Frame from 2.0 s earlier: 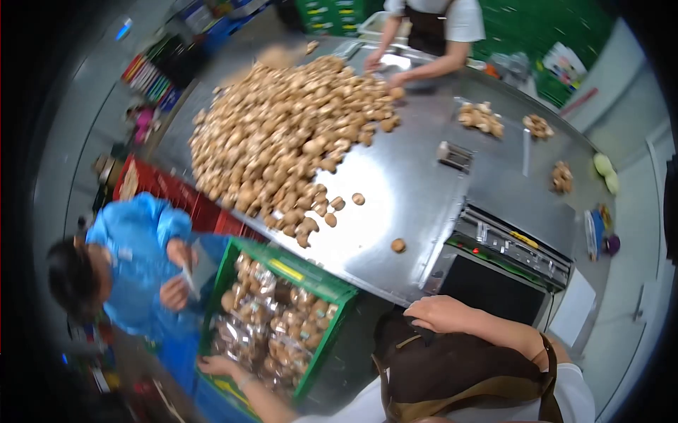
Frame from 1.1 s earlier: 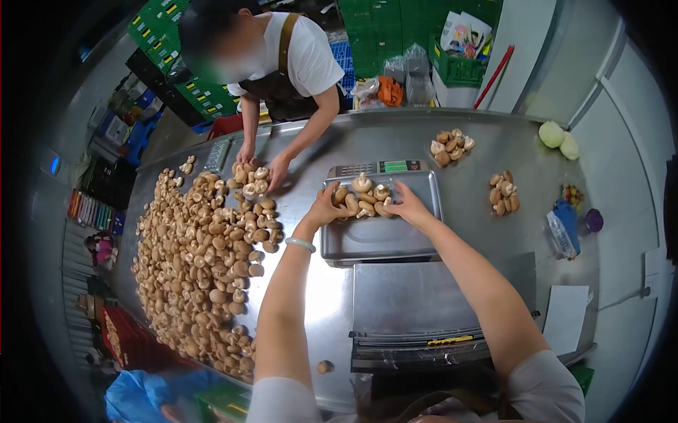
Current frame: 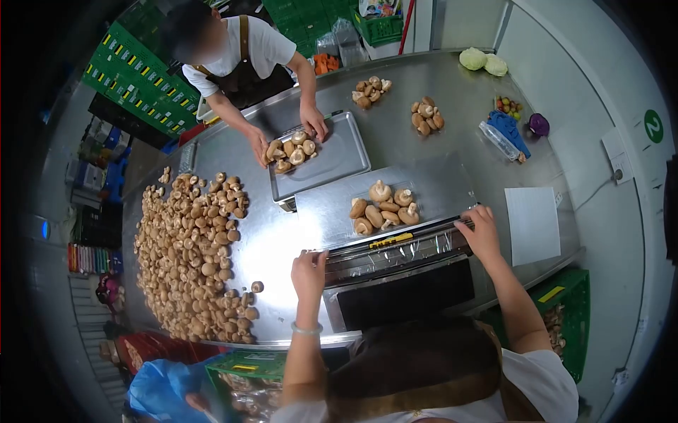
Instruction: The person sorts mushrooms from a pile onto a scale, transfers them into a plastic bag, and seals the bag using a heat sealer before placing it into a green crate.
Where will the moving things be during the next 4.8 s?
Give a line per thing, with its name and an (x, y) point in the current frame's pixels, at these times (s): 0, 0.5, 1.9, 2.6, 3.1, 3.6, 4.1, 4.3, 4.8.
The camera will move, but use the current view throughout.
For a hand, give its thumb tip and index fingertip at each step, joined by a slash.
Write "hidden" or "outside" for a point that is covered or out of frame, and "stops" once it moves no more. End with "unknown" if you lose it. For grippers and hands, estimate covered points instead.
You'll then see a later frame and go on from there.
clear tray of mushrooms: (383, 208) (383, 208) (409, 300) (437, 315) (414, 376) (280, 401) outside outside hidden
clear plastic wrapping film: (394, 254) (394, 235) (396, 254) stops
left hand: (330, 255)/(320, 259) (304, 234)/(307, 246) (372, 290)/(365, 293) (415, 297)/(418, 276) (414, 373)/(435, 353) (271, 399)/(273, 387) outside outside outside
right hand: (457, 226)/(464, 215) (481, 201)/(478, 211) (438, 277)/(444, 274) (454, 309)/(454, 307) (428, 347)/(423, 341) (305, 409)/(280, 392) (324, 396)/(315, 392) (323, 395)/(314, 391) (337, 368)/(332, 363)

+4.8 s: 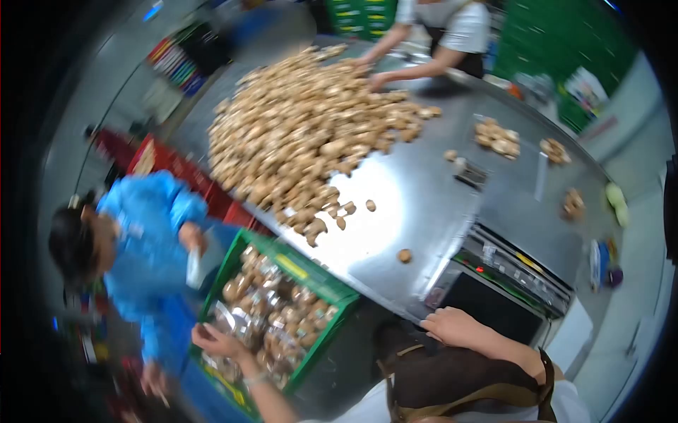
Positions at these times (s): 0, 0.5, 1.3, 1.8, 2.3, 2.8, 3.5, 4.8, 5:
clear tray of mushrooms: (497, 139) (497, 139) (542, 207) (556, 241) (557, 244) (568, 245) (573, 240) (517, 318) (499, 319)
clear plastic wrapping film: (511, 273) (511, 273) (511, 273) (511, 273) (511, 273) (521, 275) (549, 265) (513, 272) (513, 272)
left hand: (209, 325)/(202, 323) (480, 130)/(472, 125) (528, 195)/(527, 181) (544, 245)/(551, 220) unknown
right hand: (430, 337)/(430, 329) (536, 210)/(535, 205) (554, 222)/(558, 208) (556, 263)/(560, 265) (558, 263)/(564, 264) (567, 290)/(570, 287) (600, 289)/(596, 292) (548, 304)/(541, 305) (524, 314)/(520, 318)

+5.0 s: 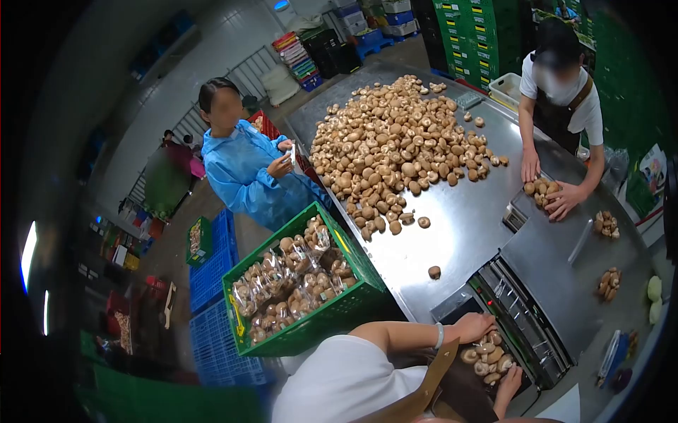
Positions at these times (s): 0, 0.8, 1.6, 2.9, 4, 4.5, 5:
clear tray of mushrooms: (488, 356) (485, 377) (442, 359) (284, 274) hidden hidden hidden
clear tray of mushrooms: (543, 194) (543, 194) (543, 194) (543, 194) (556, 206) (559, 287) (566, 292)
left hand: (494, 329)/(489, 324) (496, 355)/(512, 350) (455, 357)/(470, 362) (331, 247)/(323, 240) (548, 198)/(542, 186) (547, 281)/(551, 261) (511, 291)/(504, 286)
right hand: (515, 366)/(511, 371) (478, 396)/(490, 397) (468, 366)/(476, 341) (446, 322)/(446, 316) (564, 216)/(573, 208) (564, 306)/(576, 297) (552, 356)/(554, 362)

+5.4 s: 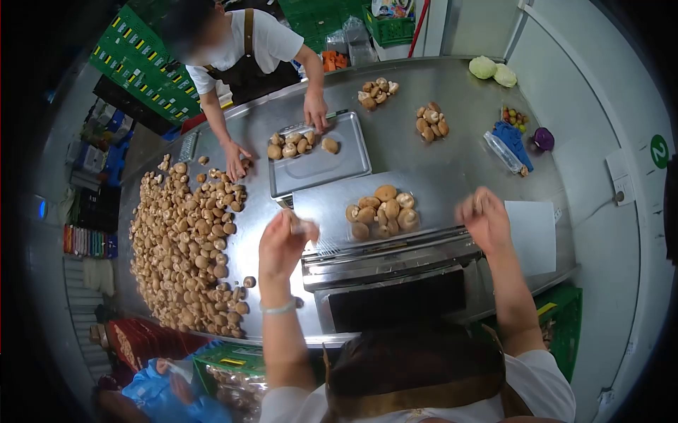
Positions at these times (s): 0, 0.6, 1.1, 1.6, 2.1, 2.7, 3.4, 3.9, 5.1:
clear tray of mushrooms: (381, 213) (387, 241) (401, 308) (407, 321) (437, 340) (371, 381) (268, 403) hidden hidden
clear tray of mushrooms: (292, 144) (292, 144) (292, 144) (292, 144) (292, 144) (292, 144) (292, 144) (292, 144) (377, 204)
clear plastic wrapping film: (387, 220) (387, 248) (394, 276) (387, 261) stops
left hand: (289, 218)/(296, 225) (356, 223)/(357, 225) (369, 291)/(363, 300) (353, 305)/(347, 308) (425, 319)/(428, 303) (367, 375)/(382, 358) (260, 404)/(264, 407) (230, 301)/(220, 296) (341, 205)/(338, 201)
right hand: (474, 197)/(468, 205) (409, 220)/(410, 219) (424, 285)/(429, 288) (453, 304)/(457, 299) (440, 348)/(431, 345) (399, 376)/(382, 344) (300, 388)/(289, 381) (327, 314)/(323, 307) (397, 207)/(401, 178)

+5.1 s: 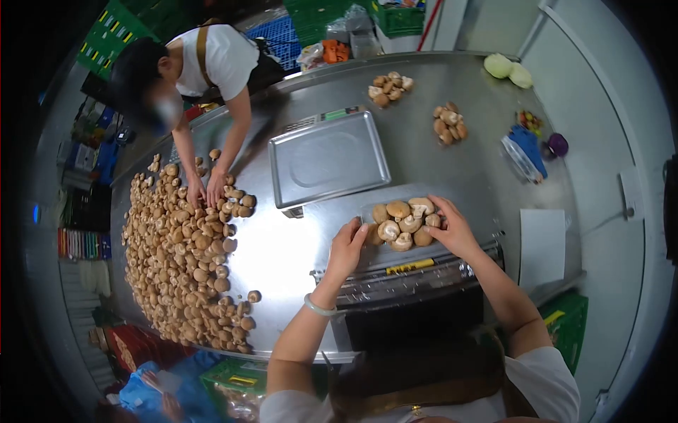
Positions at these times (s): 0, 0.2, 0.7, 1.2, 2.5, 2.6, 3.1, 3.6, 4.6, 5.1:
clear tray of mushrooms: (403, 223) (409, 232) (409, 232) (411, 231) (426, 338) (432, 347) (452, 362) (418, 406) outside outside
clear plastic wrapping film: (403, 283) (403, 283) (413, 276) (402, 221) (409, 275) stops
left hand: (362, 224)/(357, 217) (360, 248)/(357, 242) (357, 294)/(351, 300) (374, 211)/(369, 212) (374, 329)/(368, 331) (375, 330)/(371, 330) (445, 343)/(448, 328) (422, 409)/(432, 395) outside outside
right hand: (425, 227)/(429, 194) (452, 239)/(458, 211) (483, 268)/(484, 273) (434, 198)/(435, 196) (474, 319)/(478, 316) (488, 328)/(492, 326) (441, 360)/(439, 355) (439, 401)/(426, 382) (339, 420)/(328, 414) (346, 414)/(339, 408)

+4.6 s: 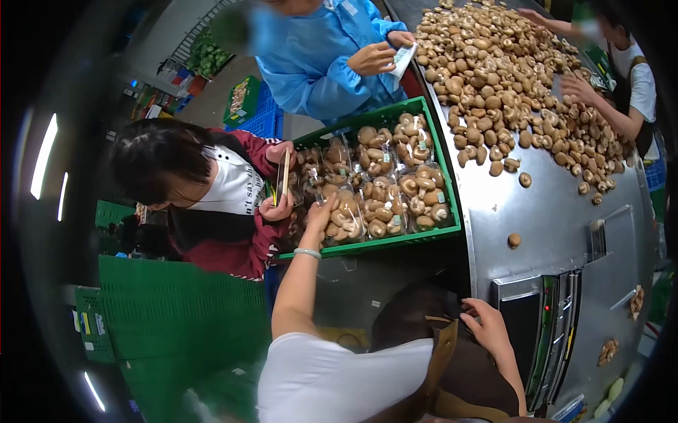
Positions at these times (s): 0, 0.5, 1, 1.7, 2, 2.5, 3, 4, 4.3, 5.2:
clear tray of mushrooms: (607, 352) (607, 352) (607, 352) (607, 352) (605, 353) (610, 367) (587, 345) (608, 369) (587, 343) (525, 366)
clear plastic wrapping film: (561, 333) (561, 333) (561, 333) (561, 333) (561, 333) (561, 333) (561, 333) (598, 365) (585, 334) (545, 349)
left hand: (335, 197)/(334, 202) (341, 204)/(341, 208) (428, 204)/(430, 197) (625, 348)/(627, 340) (622, 353)/(621, 345) (630, 350)/(623, 347) (605, 323)/(595, 323) (635, 321)/(629, 322) (610, 322)/(608, 317) (547, 345)/(542, 339)
right hand: (463, 317)/(466, 302) (470, 322)/(472, 312) (499, 340)/(505, 336) (591, 379)/(590, 377) (594, 363)/(591, 362) (602, 387)/(601, 386) (589, 366)/(588, 363) (588, 416)/(587, 414) (598, 359)/(595, 360) (538, 384)/(529, 386)

